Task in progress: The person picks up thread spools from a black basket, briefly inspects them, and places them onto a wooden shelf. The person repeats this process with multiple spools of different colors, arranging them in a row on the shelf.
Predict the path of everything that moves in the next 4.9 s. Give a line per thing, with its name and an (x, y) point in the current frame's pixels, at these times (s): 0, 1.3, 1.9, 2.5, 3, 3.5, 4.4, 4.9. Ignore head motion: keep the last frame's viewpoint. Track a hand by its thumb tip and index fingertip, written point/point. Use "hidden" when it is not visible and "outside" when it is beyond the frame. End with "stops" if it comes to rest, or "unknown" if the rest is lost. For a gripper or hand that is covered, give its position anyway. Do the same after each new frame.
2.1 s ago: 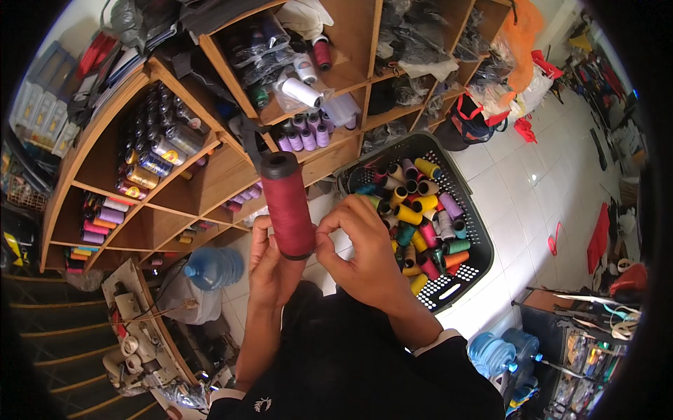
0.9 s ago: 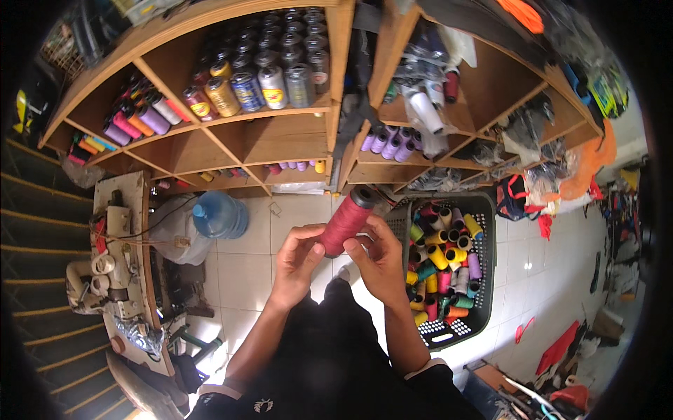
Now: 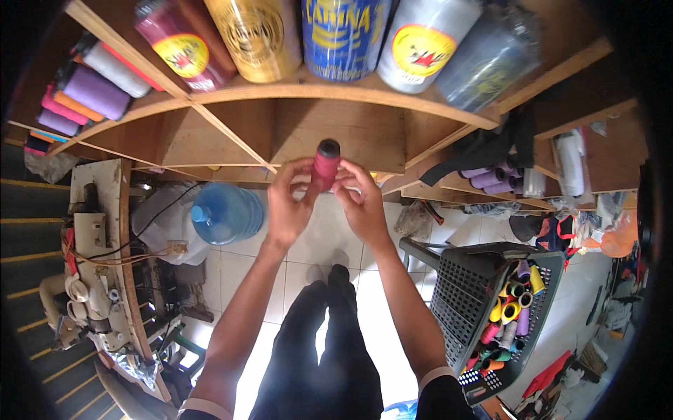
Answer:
maroon thread spool: (326, 166) (283, 98) (300, 100) (320, 93) (334, 88) (324, 93) (304, 105) (313, 104)
left hand: (318, 183)/(315, 164) (281, 106)/(279, 96) (300, 103)/(302, 95) (344, 88)/(335, 73) (346, 90)/(335, 77) (336, 85)/(332, 84) (302, 118)/(301, 105) (347, 99)/(334, 89)
right hand: (334, 189)/(339, 163) (299, 100)/(286, 91) (317, 101)/(307, 92) (359, 77)/(354, 77) (356, 75)/(355, 75) (347, 87)/(356, 75) (311, 118)/(309, 100) (339, 87)/(336, 78)

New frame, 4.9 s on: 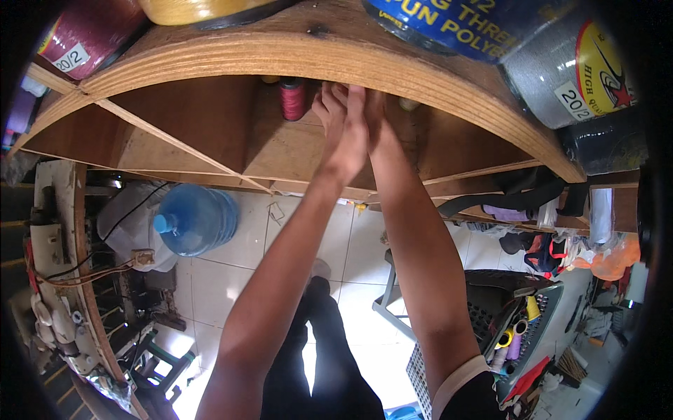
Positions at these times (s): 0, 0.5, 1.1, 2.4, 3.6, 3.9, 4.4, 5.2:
left hand: (356, 97)/(339, 83) (394, 85)/(383, 78) (387, 86)/(358, 74) (338, 91)/(330, 74) (359, 105)/(352, 86) (352, 102)/(340, 78) (293, 266)/(291, 264) (296, 323)/(292, 318)
right hand: (343, 81)/(339, 70) (391, 85)/(378, 85) (404, 84)/(380, 75) (347, 74)/(332, 74) (361, 91)/(359, 89) (360, 81)/(358, 79) (362, 247)/(361, 245) (445, 391)/(448, 390)

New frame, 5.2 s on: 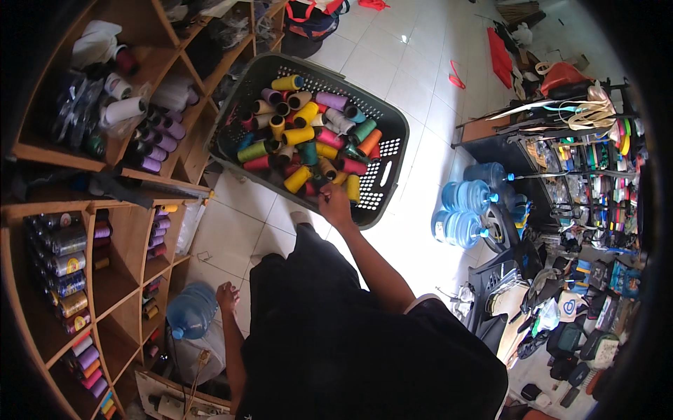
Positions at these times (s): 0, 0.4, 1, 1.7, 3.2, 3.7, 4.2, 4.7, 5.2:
orange thread spool: (369, 142) (369, 142) (369, 140) (341, 132) (210, 198) (199, 203) (225, 214) (199, 254) (155, 319)
left hand: (229, 284)/(230, 284) (250, 283)/(250, 283) (252, 283)/(253, 284) (293, 189)/(288, 175) (236, 216)/(213, 225) (220, 223)/(197, 223) (206, 233)/(231, 203) (209, 252)/(206, 239) (183, 305)/(163, 297)
right hand: (322, 196)/(325, 191) (336, 198)/(352, 184) (350, 154)/(369, 157) (353, 155)/(339, 146) (235, 185)/(242, 177) (263, 185)/(265, 189) (248, 198)/(248, 190) (222, 236)/(204, 210) (181, 294)/(166, 279)

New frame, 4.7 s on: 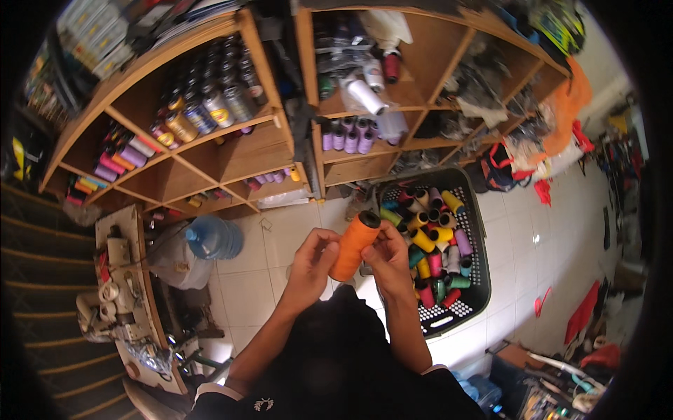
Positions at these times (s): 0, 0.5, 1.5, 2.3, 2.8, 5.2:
orange thread spool: (354, 247) (218, 219) (244, 149) (252, 131) (250, 129) (277, 129)
left hand: (337, 246)/(340, 237) (264, 243)/(257, 221) (257, 157)/(250, 149) (258, 125)/(255, 123) (257, 127)/(251, 125) unknown
right hand: (360, 250)/(366, 225) (272, 237)/(274, 216) (258, 160)/(262, 149) (261, 121)/(264, 118) (259, 120)/(260, 118) (430, 300)/(441, 297)

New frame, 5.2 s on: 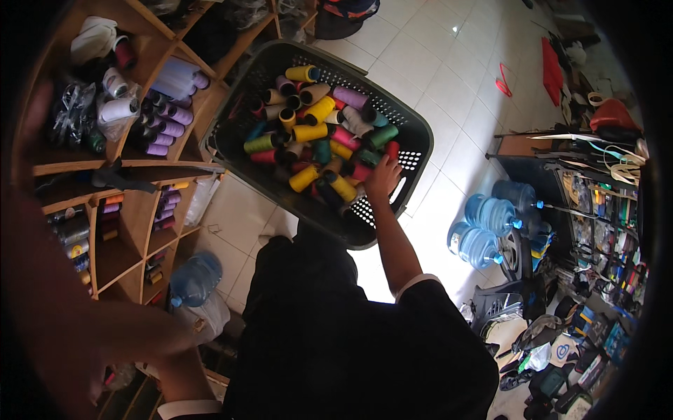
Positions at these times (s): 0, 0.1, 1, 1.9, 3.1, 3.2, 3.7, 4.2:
red thread spool: (391, 152) (399, 157) (292, 199) (238, 186) (225, 187) (223, 191) (213, 192) (216, 195)
right hand: (377, 173)/(386, 162) (382, 178)/(394, 163) (320, 194)/(315, 165) (265, 191)/(274, 175) (266, 194)/(267, 191) (241, 196)/(250, 192) (251, 214)/(258, 216) (235, 214)/(243, 215)

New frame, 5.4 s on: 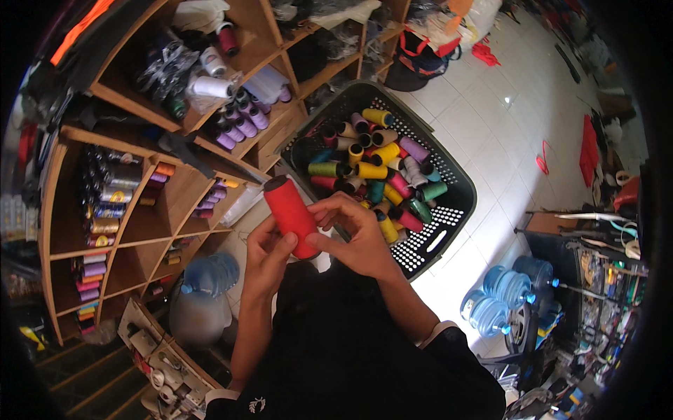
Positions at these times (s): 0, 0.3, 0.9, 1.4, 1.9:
red thread spool: (292, 217) (313, 212) (253, 231) (192, 249) (186, 203)
left hand: (290, 235)/(294, 210) (314, 233)/(303, 202) (263, 249)/(243, 225) (199, 259)/(187, 250) (191, 208)/(182, 205)
right hand: (311, 239)/(311, 208) (321, 242)/(327, 208) (263, 250)/(258, 222) (204, 258)/(195, 240) (195, 214)/(193, 199)

